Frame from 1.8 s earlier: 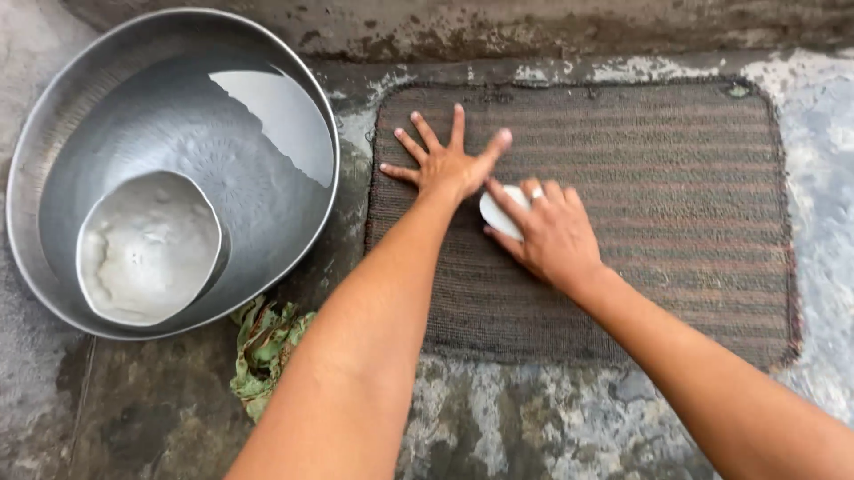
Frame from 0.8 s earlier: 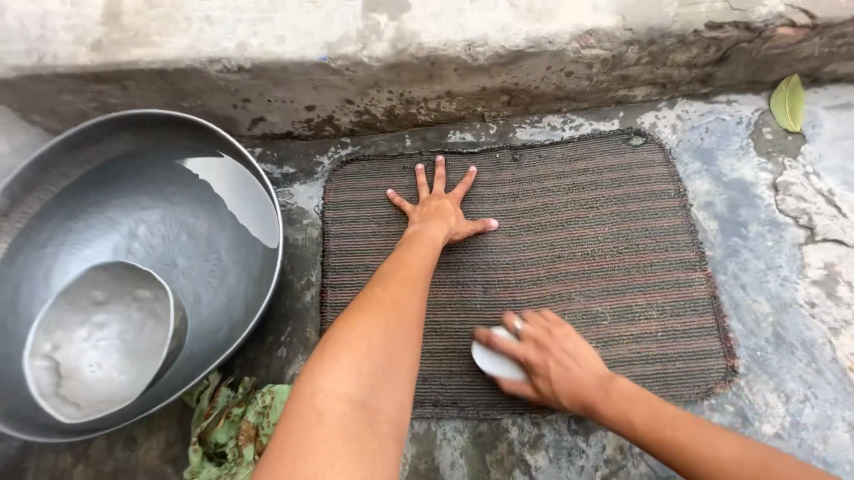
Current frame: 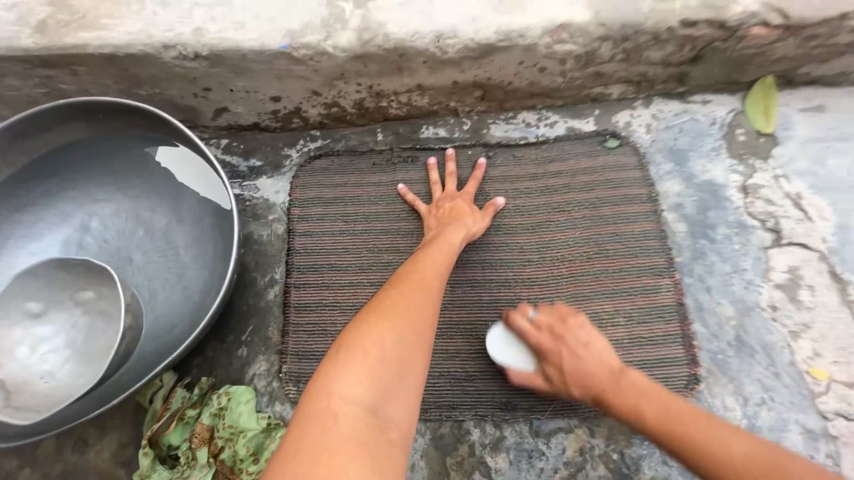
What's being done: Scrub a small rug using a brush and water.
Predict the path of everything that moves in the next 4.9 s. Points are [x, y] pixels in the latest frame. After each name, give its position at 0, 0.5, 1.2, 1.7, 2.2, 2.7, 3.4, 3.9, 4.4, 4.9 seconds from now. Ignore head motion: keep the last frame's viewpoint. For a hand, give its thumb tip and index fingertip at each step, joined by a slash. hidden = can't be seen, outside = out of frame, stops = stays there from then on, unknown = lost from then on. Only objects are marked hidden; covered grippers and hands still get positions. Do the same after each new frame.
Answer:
white scrub brush: [515, 348] [539, 237] [583, 273] [590, 308] [615, 213] [629, 281] [547, 172] [550, 162] [467, 173] [610, 178]
left hand: [506, 200]/[484, 159] [532, 205]/[530, 169] [546, 213]/[557, 181] [552, 212]/[563, 182] [561, 215]/[568, 182] [571, 219]/[568, 180] [529, 249]/[495, 193] [527, 248]/[497, 195] [477, 271]/[472, 221] [467, 274]/[469, 228]
right hand: [511, 369]/[513, 318] [520, 255]/[539, 214] [566, 293]/[578, 250] [575, 323]/[585, 281] [596, 230]/[610, 186] [611, 290]/[630, 250] [526, 186]/[530, 138] [532, 173]/[528, 129] [458, 198]/[474, 146] [581, 168]/[637, 115]

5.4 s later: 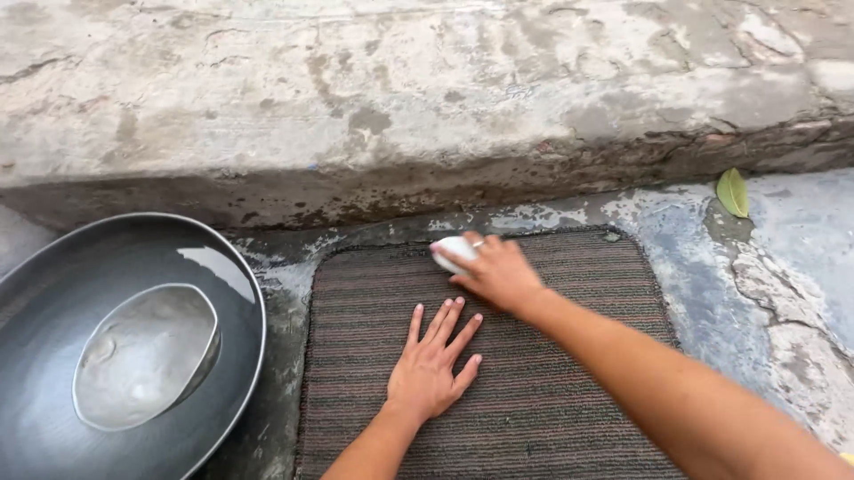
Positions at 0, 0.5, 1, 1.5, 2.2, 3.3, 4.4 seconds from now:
white scrub brush: [459, 256] [576, 243] [480, 248] [468, 249] [499, 256] [444, 226] [382, 265]
left hand: [479, 355]/[476, 310] [481, 352]/[482, 307] [443, 320]/[433, 286] [439, 278]/[416, 244] [520, 282]/[484, 222] [466, 240]/[451, 200] [390, 286]/[401, 239]
right hand: [446, 280]/[425, 247] [580, 267]/[553, 240] [477, 276]/[448, 250] [457, 265]/[476, 215] [537, 285]/[542, 251] [530, 275]/[532, 242] [538, 291]/[537, 254]

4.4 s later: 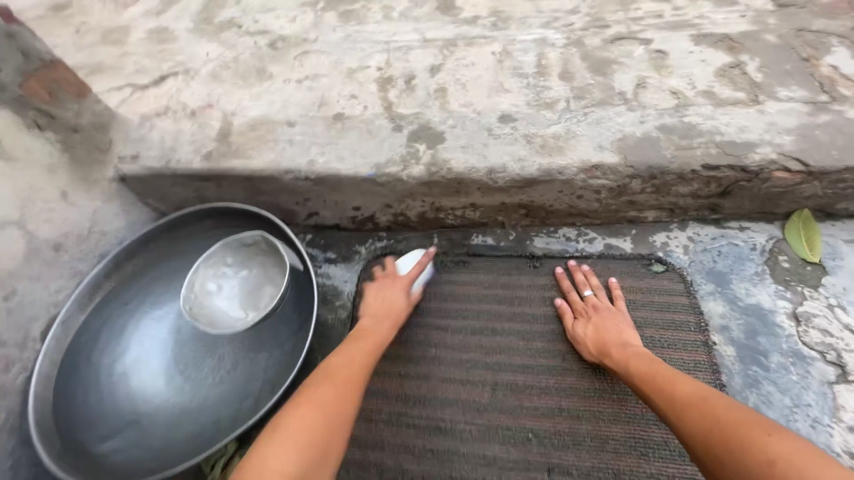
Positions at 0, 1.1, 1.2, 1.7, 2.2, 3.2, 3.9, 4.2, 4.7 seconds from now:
white scrub brush: [412, 271] [365, 270] [358, 278] [372, 260] [446, 282] [439, 282] [464, 254] [453, 279] [539, 278]
left hand: [419, 291]/[431, 248] [383, 283]/[379, 246] [382, 283]/[376, 246] [390, 274]/[379, 236] [468, 298]/[450, 255] [411, 294]/[395, 268] stops
right hand: [559, 306]/[561, 270] [560, 318]/[560, 280] [559, 319]/[558, 281] [560, 319]/[560, 281] [561, 314]/[559, 278] [433, 302]/[422, 263] [449, 270]/[453, 232] [447, 302]/[431, 265] [530, 299]/[522, 256]

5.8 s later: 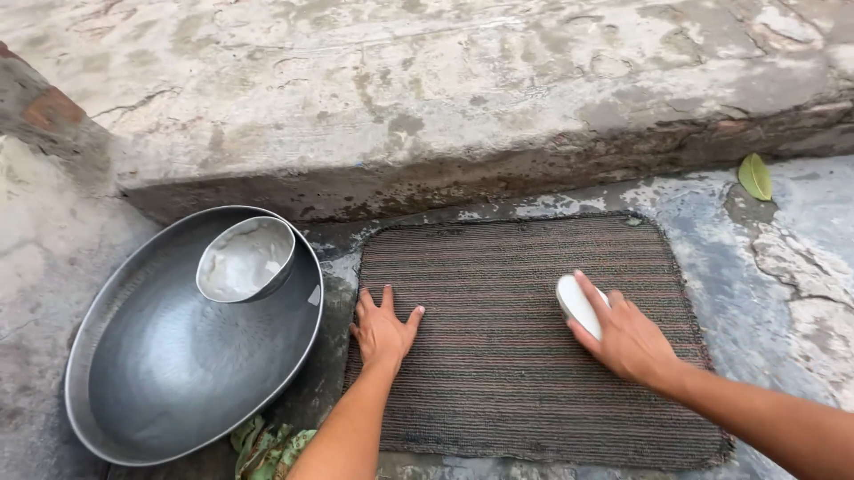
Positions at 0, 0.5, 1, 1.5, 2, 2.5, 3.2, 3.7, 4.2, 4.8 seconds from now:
white scrub brush: [583, 307] [618, 303] [629, 278] [650, 256] [661, 253] [649, 202] [610, 286] [513, 306] [453, 351] [494, 352]
small striped rug: [527, 336] [527, 336] [527, 336] [526, 342] [530, 340] [537, 321] [528, 338] stops
left hand: [419, 311]/[386, 284] [422, 311]/[374, 293] [372, 307]/[354, 284] [361, 311]/[347, 298] [364, 314]/[349, 300] [360, 316]/[351, 304] [446, 366]/[434, 322] [439, 374]/[423, 335] [413, 370]/[404, 340] [415, 372]/[405, 343]
right hand: [567, 319]/[573, 265] [611, 334]/[629, 290] [639, 295]/[645, 271] [641, 281]/[680, 261] [659, 286]/[688, 273] [654, 238]/[681, 217] [622, 308]/[637, 270] [488, 327]/[532, 277] [435, 381]/[451, 317] [476, 368]/[503, 322]

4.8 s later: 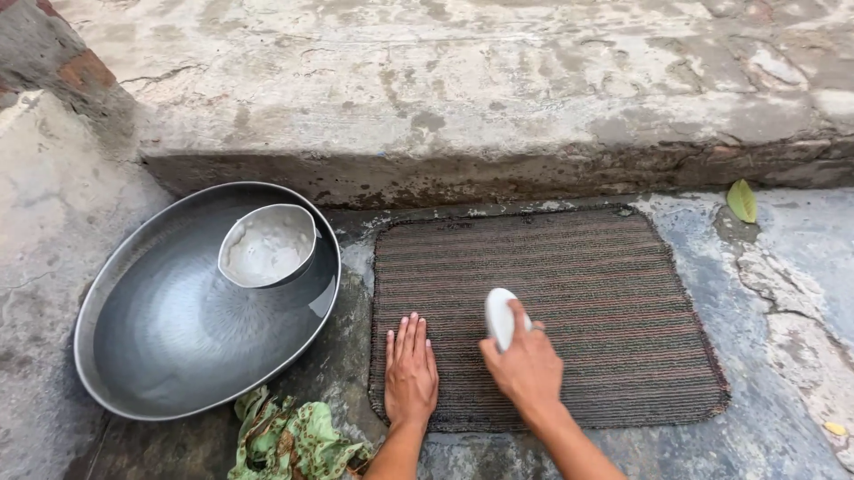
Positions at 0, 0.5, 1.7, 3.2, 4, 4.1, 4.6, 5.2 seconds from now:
white scrub brush: [506, 321] [490, 313] [524, 271] [469, 280] [454, 320] [450, 321] [506, 255] [509, 272]
left hand: [429, 339]/[419, 314] [425, 342]/[416, 313] [429, 315]/[410, 290] [414, 285]/[411, 257] [419, 282]/[415, 263] [426, 283]/[415, 263] [436, 290]/[421, 262] [446, 291]/[429, 262]
right hand: [489, 335]/[515, 295] [476, 331]/[472, 292] [514, 287]/[513, 247] [458, 294]/[452, 254] [443, 345]/[433, 298] [443, 342]/[433, 295] [490, 272]/[490, 225] [489, 285]/[497, 243]

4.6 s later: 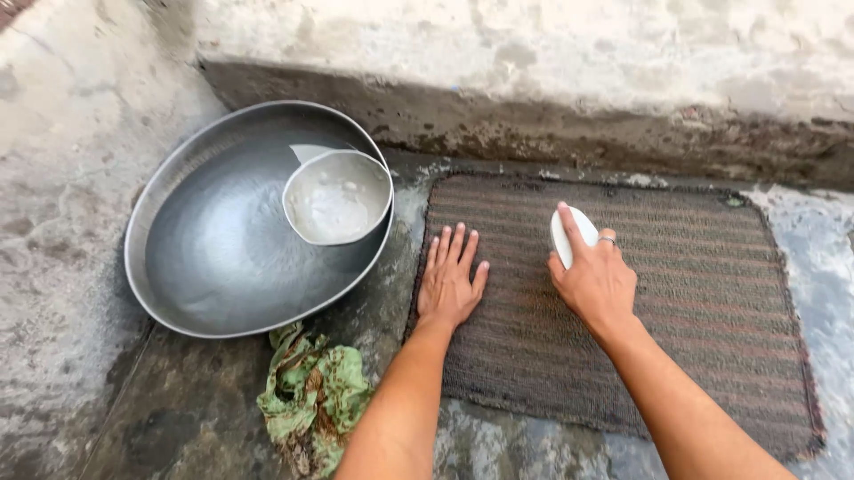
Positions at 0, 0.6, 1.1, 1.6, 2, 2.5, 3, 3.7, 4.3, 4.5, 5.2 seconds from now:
white scrub brush: [575, 239] [573, 257] [570, 252] [566, 252] [514, 268] [561, 317] [526, 299] [540, 248] [550, 294] [568, 227] [578, 355]
left hand: [484, 263]/[472, 229] [496, 266]/[481, 230] [510, 271]/[480, 222] [507, 286]/[479, 228] [495, 261]/[480, 224] stops
right hand: [552, 255]/[563, 201] [546, 268]/[565, 221] [548, 274]/[560, 229] [542, 262]/[558, 216] [497, 284]/[500, 235] [541, 333]/[540, 280] [511, 319]/[513, 264] [515, 258]/[537, 214] [548, 320]/[570, 259] [544, 247]/[555, 205] [522, 354]/[550, 327]

